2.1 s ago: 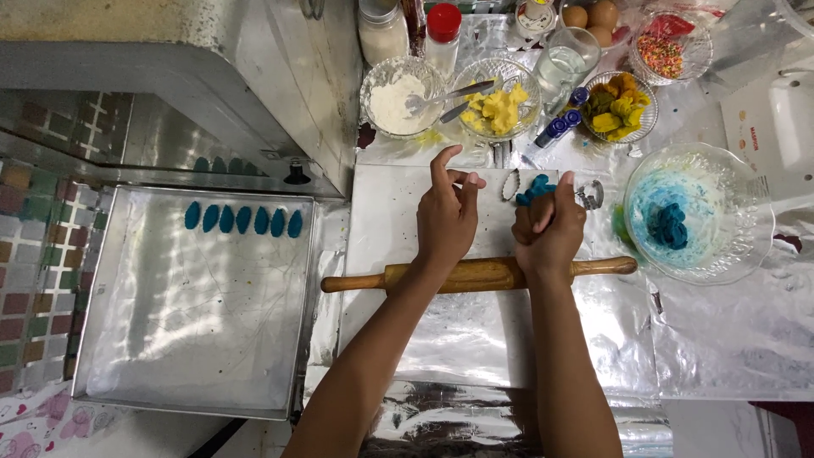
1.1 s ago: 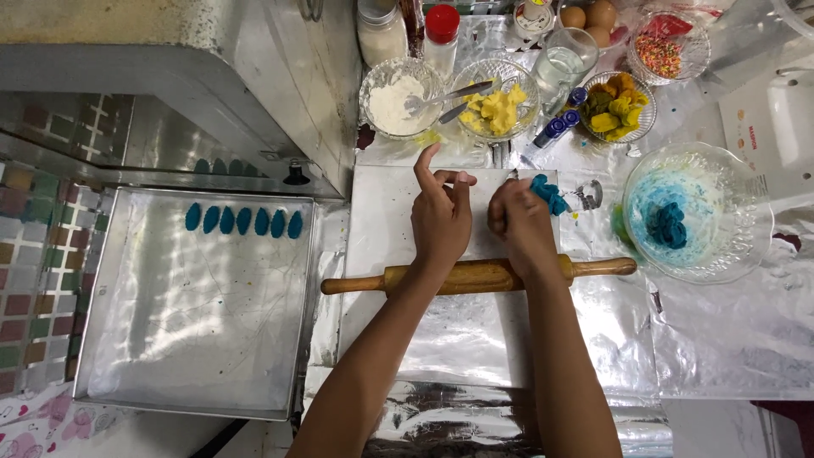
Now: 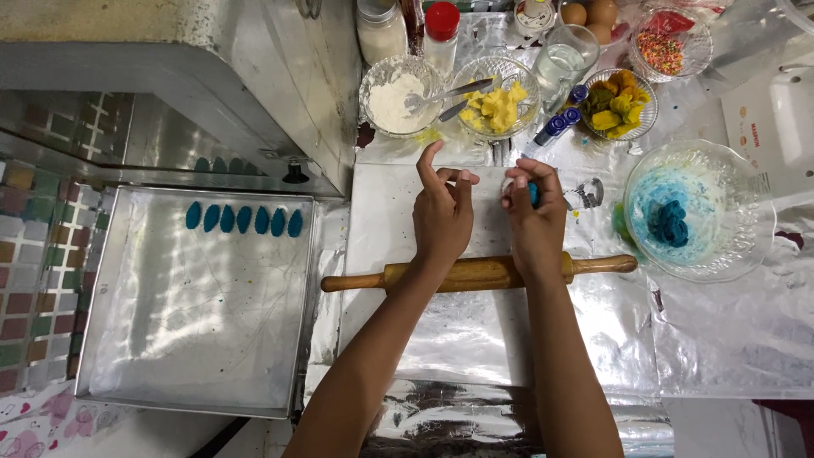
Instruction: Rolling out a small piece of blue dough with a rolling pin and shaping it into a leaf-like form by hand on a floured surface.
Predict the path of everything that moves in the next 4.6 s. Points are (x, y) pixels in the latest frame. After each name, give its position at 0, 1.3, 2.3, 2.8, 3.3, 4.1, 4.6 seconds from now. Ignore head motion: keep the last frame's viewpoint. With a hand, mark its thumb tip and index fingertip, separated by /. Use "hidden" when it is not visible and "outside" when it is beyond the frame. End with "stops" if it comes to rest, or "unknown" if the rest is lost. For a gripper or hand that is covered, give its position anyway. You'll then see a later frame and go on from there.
small piece of blue dough: (532, 193) (530, 199) (490, 184) hidden hidden hidden hidden
left hand: (463, 175)/(440, 143) (464, 177)/(442, 146) (500, 187)/(503, 171) (465, 176)/(472, 166) (466, 177)/(482, 214) (481, 183)/(495, 194) (487, 185)/(480, 228)
right hand: (522, 176)/(519, 164) (529, 176)/(506, 195) (577, 192)/(528, 159) (559, 179)/(518, 164) stops

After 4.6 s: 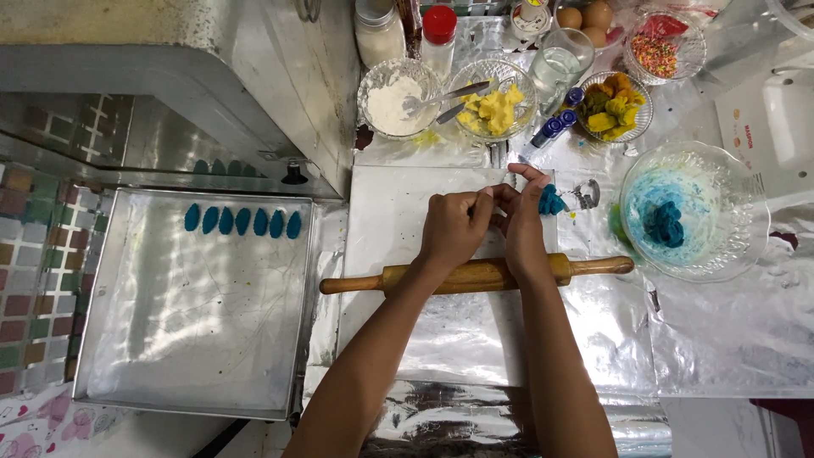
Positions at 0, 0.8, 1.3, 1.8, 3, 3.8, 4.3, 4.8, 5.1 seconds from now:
small piece of blue dough: hidden (481, 193) (499, 202) hidden (521, 213) (517, 182) (531, 201) (521, 193) (519, 195)
left hand: (485, 186)/(478, 229) (486, 195)/(494, 193) (510, 205)/(524, 171) (482, 181)/(474, 148) (478, 182)/(465, 150) stops
right hand: (551, 181)/(512, 167) (540, 178)/(482, 176) (550, 165)/(480, 158) (527, 171)/(496, 195) (540, 169)/(509, 213) (524, 174)/(518, 162) (549, 177)/(522, 209) (518, 184)/(510, 176) (510, 187)/(500, 173)

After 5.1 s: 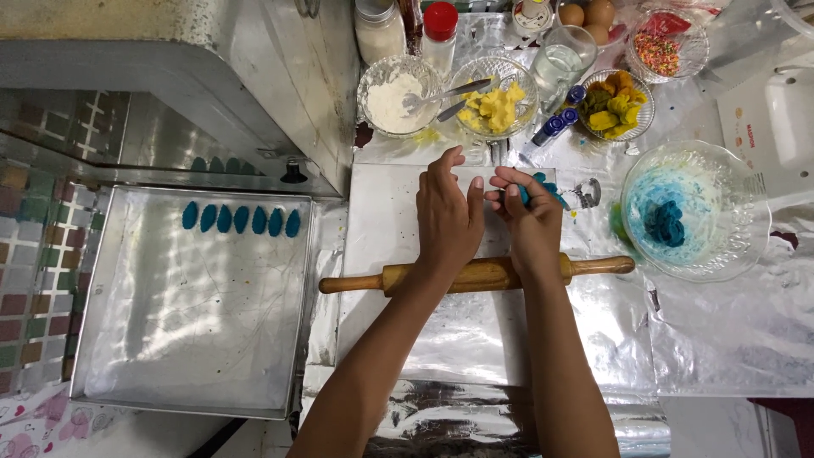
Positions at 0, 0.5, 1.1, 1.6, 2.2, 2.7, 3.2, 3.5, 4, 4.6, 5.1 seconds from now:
small piece of blue dough: (519, 193) (507, 179) (500, 188) (495, 194) (515, 193) (532, 193) (525, 192) (521, 191) (519, 200) (513, 198) (507, 196)
left hand: (475, 180)/(460, 150) (475, 179)/(461, 149) (476, 178)/(460, 149) (477, 178)/(459, 149) (474, 179)/(458, 150) (475, 179)/(458, 149) (475, 178)/(458, 149) (475, 178)/(460, 150) (475, 179)/(460, 149) (489, 184)/(496, 170) (504, 205)/(516, 186)
right hand: (510, 186)/(500, 171) (516, 173)/(501, 163) (561, 169)/(537, 227) (507, 183)/(505, 163) (562, 176)/(544, 219) (549, 172)/(524, 171) (579, 188)/(558, 230) (535, 183)/(537, 165) (522, 179)/(526, 156) (604, 184)/(555, 222) (585, 184)/(507, 153)

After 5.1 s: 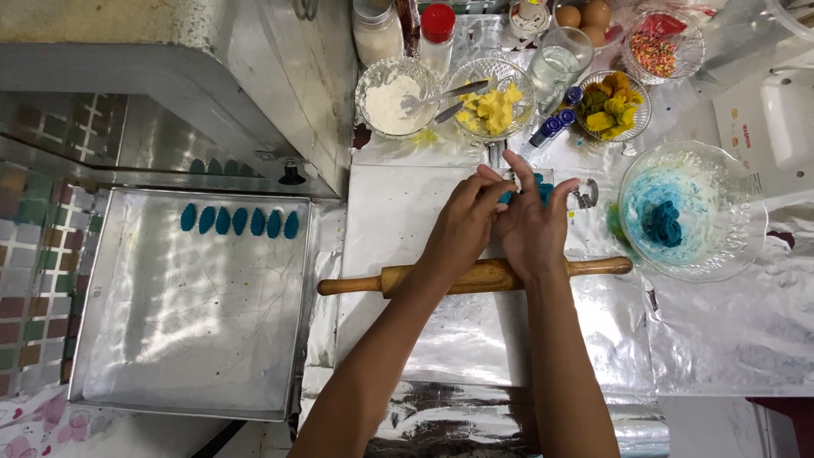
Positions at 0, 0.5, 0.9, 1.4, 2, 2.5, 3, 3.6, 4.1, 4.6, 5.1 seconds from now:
small piece of blue dough: (505, 197) (497, 203) (507, 198) (518, 194) (529, 208) (528, 201) (524, 194) (519, 187) (507, 211) (510, 206) (513, 202)
left hand: (502, 205)/(514, 187) (496, 194)/(502, 184) (467, 177)/(466, 150) (470, 178)/(463, 151) stops
right hand: (582, 185)/(505, 154) (522, 180)/(482, 165) (566, 174)/(534, 221) (535, 174)/(513, 172) (551, 169)/(523, 199) (546, 176)/(524, 186) (575, 174)/(533, 219) (515, 185)/(518, 161) (511, 179)/(501, 171) (556, 175)/(536, 226) (520, 176)/(505, 168)

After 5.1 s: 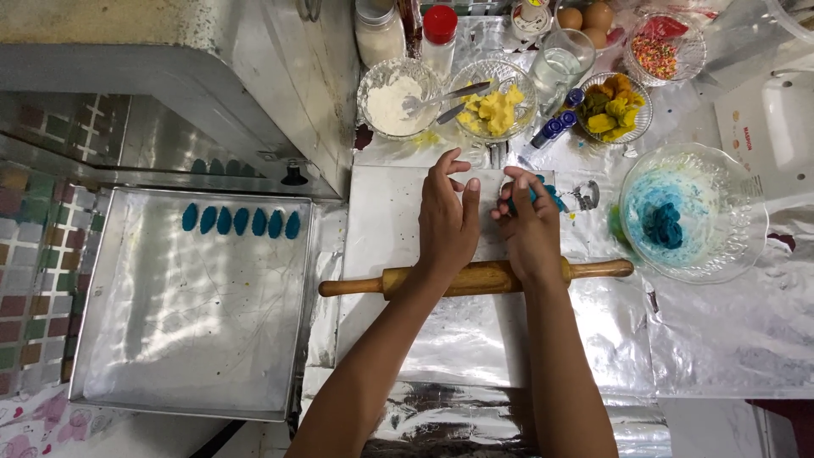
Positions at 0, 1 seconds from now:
right hand: (521, 177)/(506, 170) (502, 180)/(493, 170)

